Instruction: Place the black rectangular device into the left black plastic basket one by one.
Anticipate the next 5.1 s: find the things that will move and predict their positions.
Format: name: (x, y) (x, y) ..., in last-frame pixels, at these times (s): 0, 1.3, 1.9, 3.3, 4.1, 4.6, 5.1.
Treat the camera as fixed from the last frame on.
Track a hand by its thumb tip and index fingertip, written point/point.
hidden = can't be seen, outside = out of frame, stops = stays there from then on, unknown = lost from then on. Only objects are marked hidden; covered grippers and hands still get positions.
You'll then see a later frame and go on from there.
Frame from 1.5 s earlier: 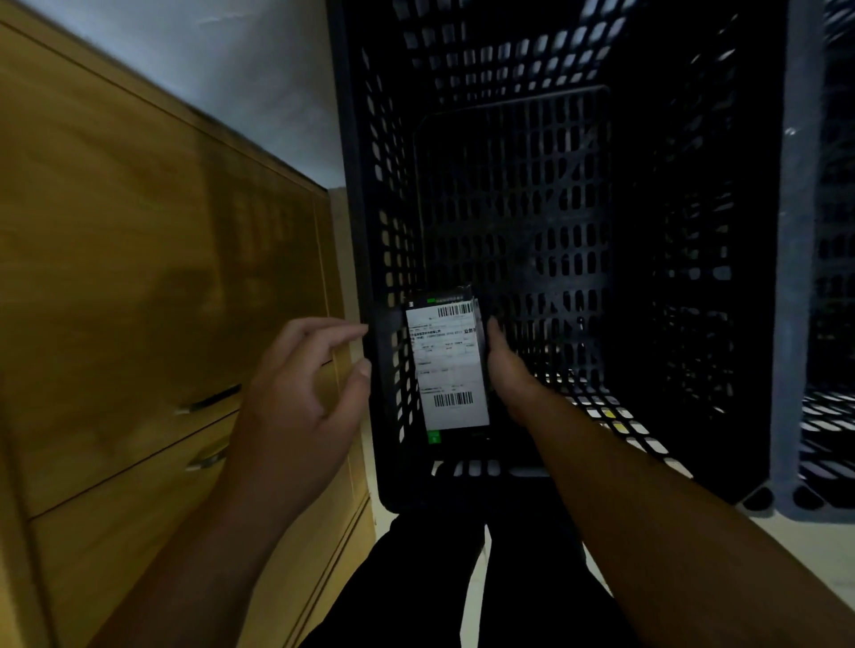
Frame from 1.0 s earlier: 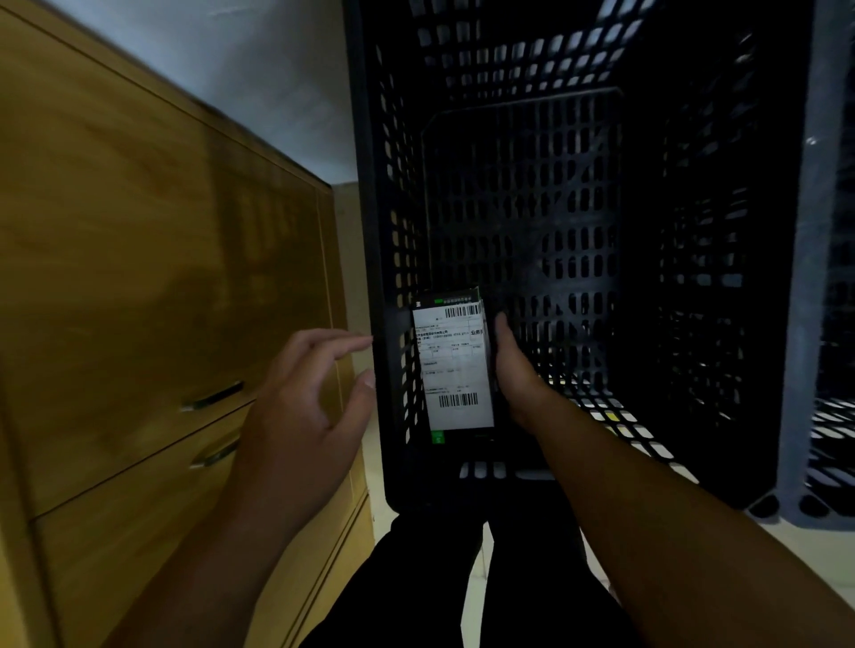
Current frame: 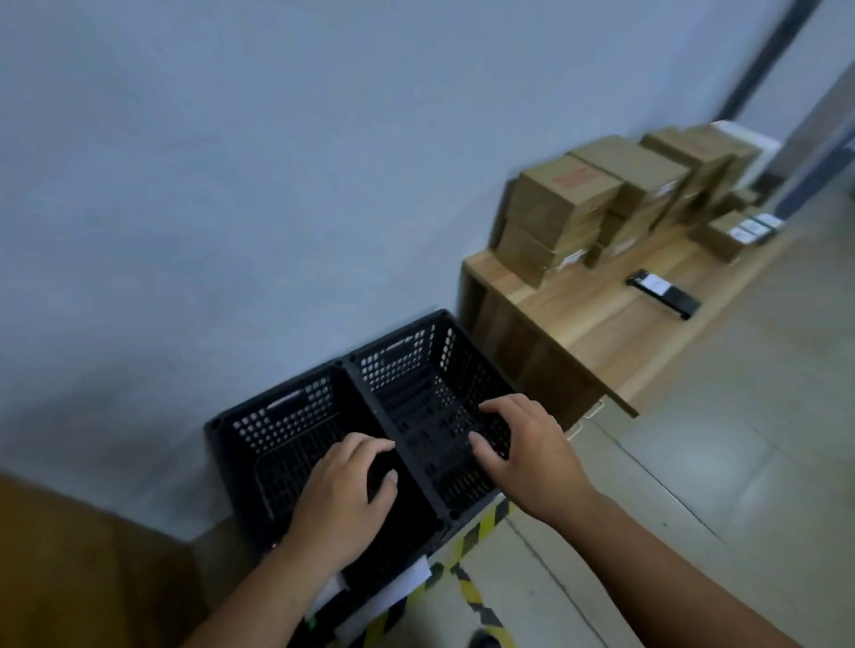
black rectangular device with white label: (664, 294) (664, 294) (657, 283) (649, 300) (641, 319) (623, 353) (560, 447)
left hand: (402, 465)/(404, 440) (690, 295)/(690, 287) (665, 272)/(652, 265) (677, 304)/(661, 301) (687, 326)/(668, 323) (689, 409)/(670, 404) (646, 596)/(622, 588)
right hand: (477, 431)/(486, 402) (743, 290)/(736, 278) (693, 271)/(683, 261) (685, 285)/(676, 278) (678, 300)/(670, 292) (657, 340)/(649, 331) (598, 438)/(587, 425)

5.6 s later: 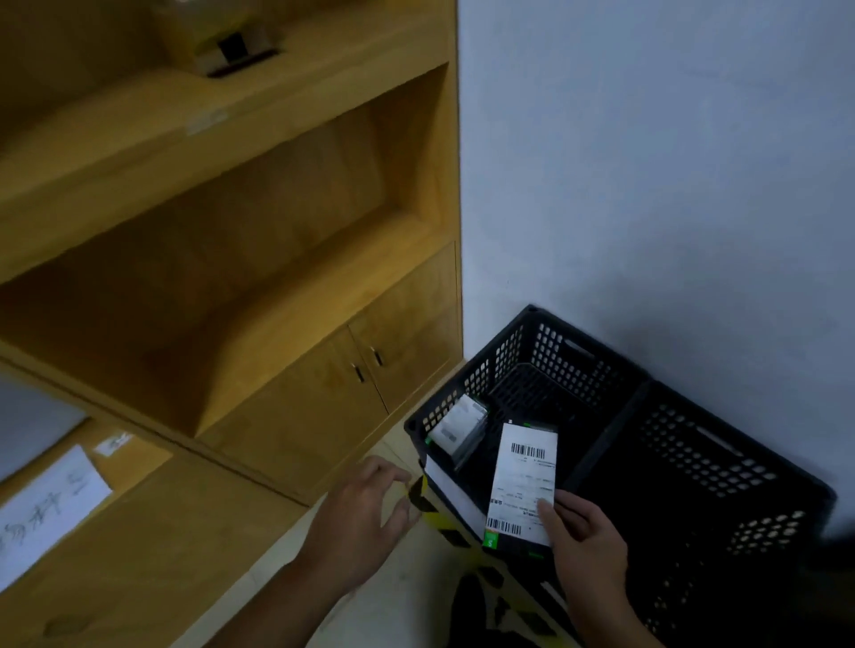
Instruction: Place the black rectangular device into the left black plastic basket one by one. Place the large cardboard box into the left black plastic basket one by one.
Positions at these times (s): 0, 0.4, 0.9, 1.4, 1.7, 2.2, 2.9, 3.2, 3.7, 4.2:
black rectangular device with white label: (522, 488) (487, 416) (453, 405) (457, 422) stops
left hand: (407, 486)/(411, 469) (394, 377)/(401, 370) (405, 353)/(414, 350) (403, 372)/(412, 370) (404, 376)/(412, 373) (408, 355)/(416, 351) (532, 426)/(556, 426) (682, 628)/(718, 623) outside outside
right hand: (536, 500)/(548, 494) (498, 427)/(509, 424) (459, 413)/(468, 415) (451, 424)/(467, 434) (445, 419)/(465, 424) (454, 406)/(496, 427) (559, 502)/(643, 544) outside unknown

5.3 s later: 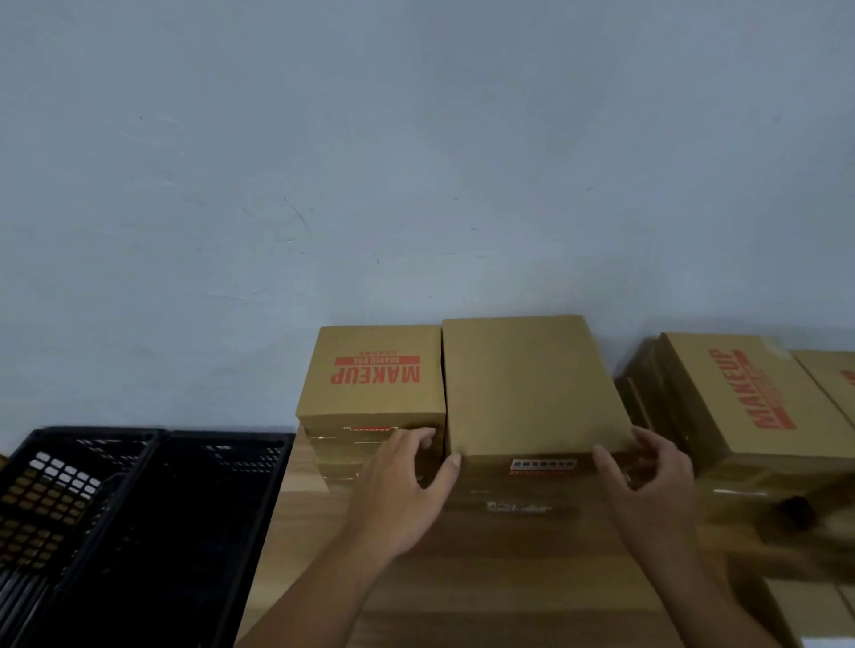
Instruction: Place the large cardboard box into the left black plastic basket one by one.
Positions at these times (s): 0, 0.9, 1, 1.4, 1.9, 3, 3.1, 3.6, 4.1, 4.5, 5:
large flat cardboard box with red sticker: (532, 393) (567, 358) (570, 351) (549, 330) (557, 367) (405, 490) (358, 509) outside outside outside (49, 482)
left hand: (460, 456)/(440, 426) (481, 417)/(468, 394) (477, 412)/(467, 395) (427, 434)/(456, 429) (523, 517)/(582, 535) (220, 575)/(218, 521) (134, 617)/(137, 559) outside outside outside outside
right hand: (597, 453)/(633, 432) (660, 421)/(670, 408) (662, 419)/(683, 403) (718, 413)/(699, 374) (609, 451)/(546, 449) (484, 538)/(478, 496) (416, 565)/(424, 525) outside outside outside/(1, 451) (43, 512)/(81, 487)

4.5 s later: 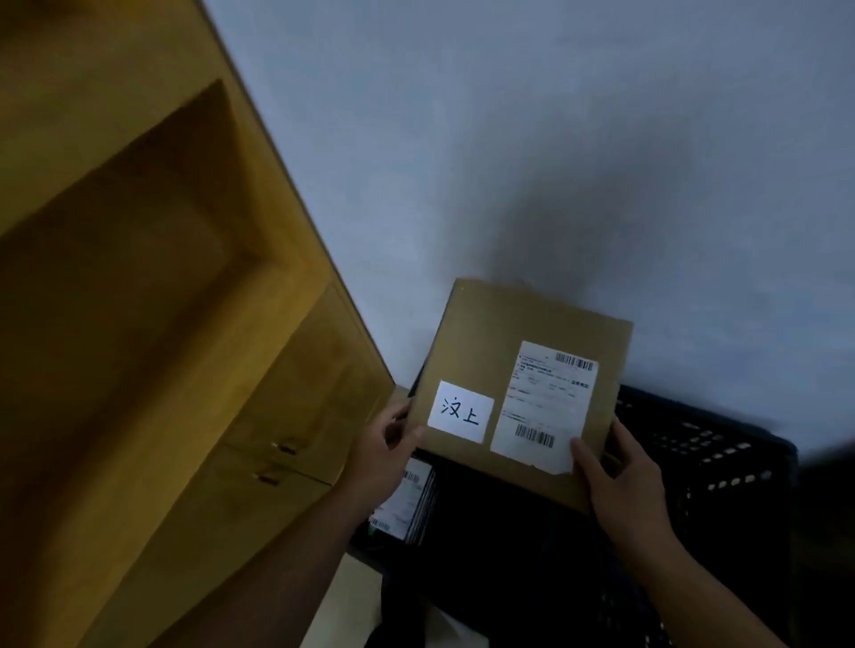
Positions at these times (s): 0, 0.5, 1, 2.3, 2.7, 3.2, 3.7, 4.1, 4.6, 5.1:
large flat cardboard box with red sticker: (521, 390) (502, 407) (493, 416) (492, 431) stops
left hand: (420, 430)/(418, 400) (430, 426)/(427, 410) (429, 428)/(425, 421) (457, 443)/(443, 437) (467, 429)/(473, 413) (682, 559)/(685, 502) unknown
right hand: (571, 441)/(594, 404) (528, 451)/(557, 433) (519, 452)/(546, 438) (503, 458)/(541, 456) (525, 468)/(551, 443) outside unknown

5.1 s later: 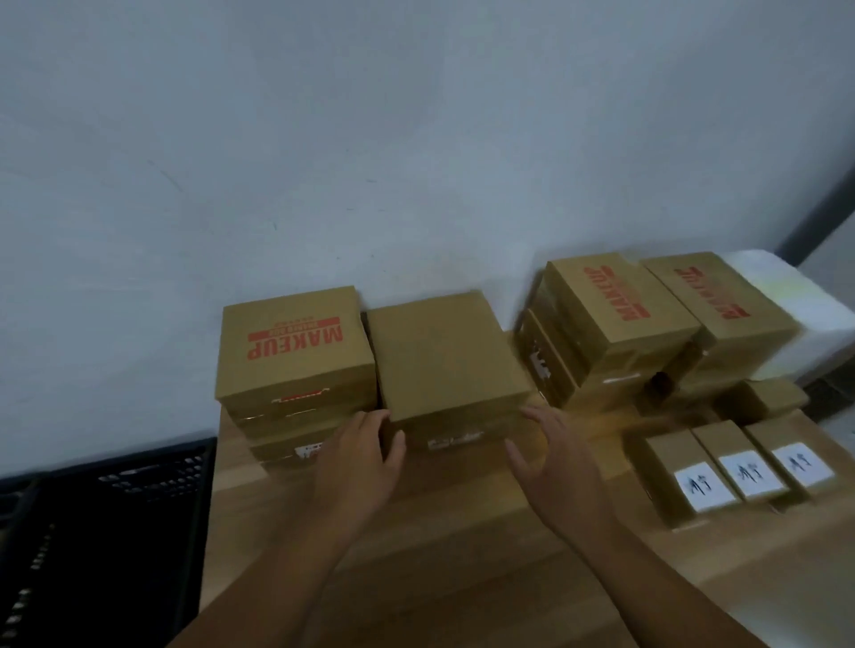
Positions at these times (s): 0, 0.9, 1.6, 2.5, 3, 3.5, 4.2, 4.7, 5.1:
large flat cardboard box with white labels: (445, 363) (492, 359) (486, 364) (456, 454) (350, 550) outside outside outside outside
left hand: (402, 428)/(389, 409) (433, 417)/(421, 438) (470, 476)/(532, 496) (347, 511)/(315, 455) outside/(163, 621) outside outside outside outside
right hand: (504, 444)/(521, 407) (574, 378)/(566, 378) (561, 402)/(512, 407) (531, 452)/(530, 428) (438, 523)/(434, 479) (273, 628)/(265, 592) outside outside outside

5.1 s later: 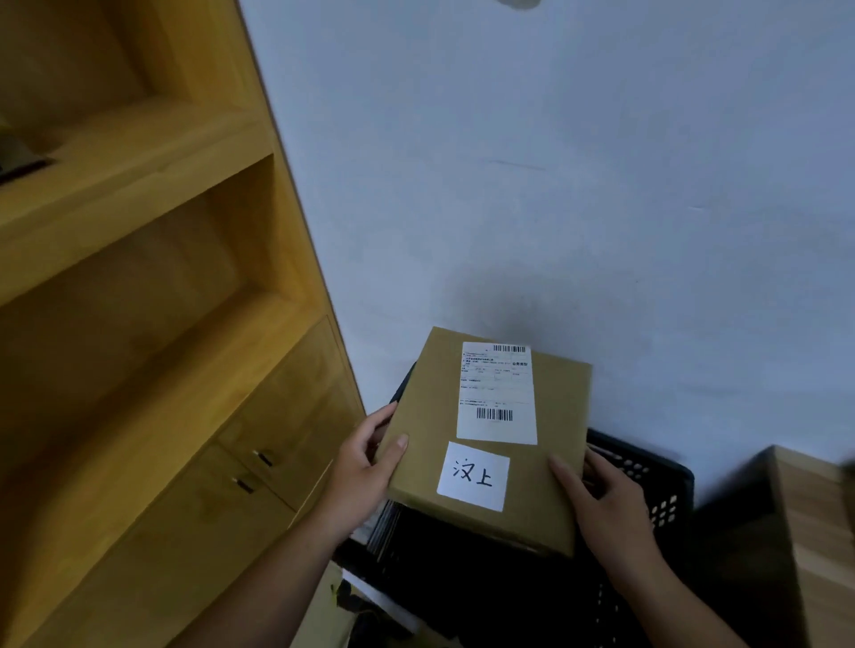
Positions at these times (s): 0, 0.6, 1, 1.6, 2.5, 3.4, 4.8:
large flat cardboard box with white labels: (490, 436) (454, 393) (455, 431) (451, 445) stops
left hand: (401, 432)/(398, 401) (386, 400)/(392, 374) (397, 433)/(401, 414) (408, 452)/(407, 429) (414, 422)/(422, 410) outside outside
right hand: (549, 460)/(552, 442) (488, 407)/(502, 393) (481, 448)/(501, 440) (461, 461)/(496, 454) (472, 448)/(491, 440) outside outside

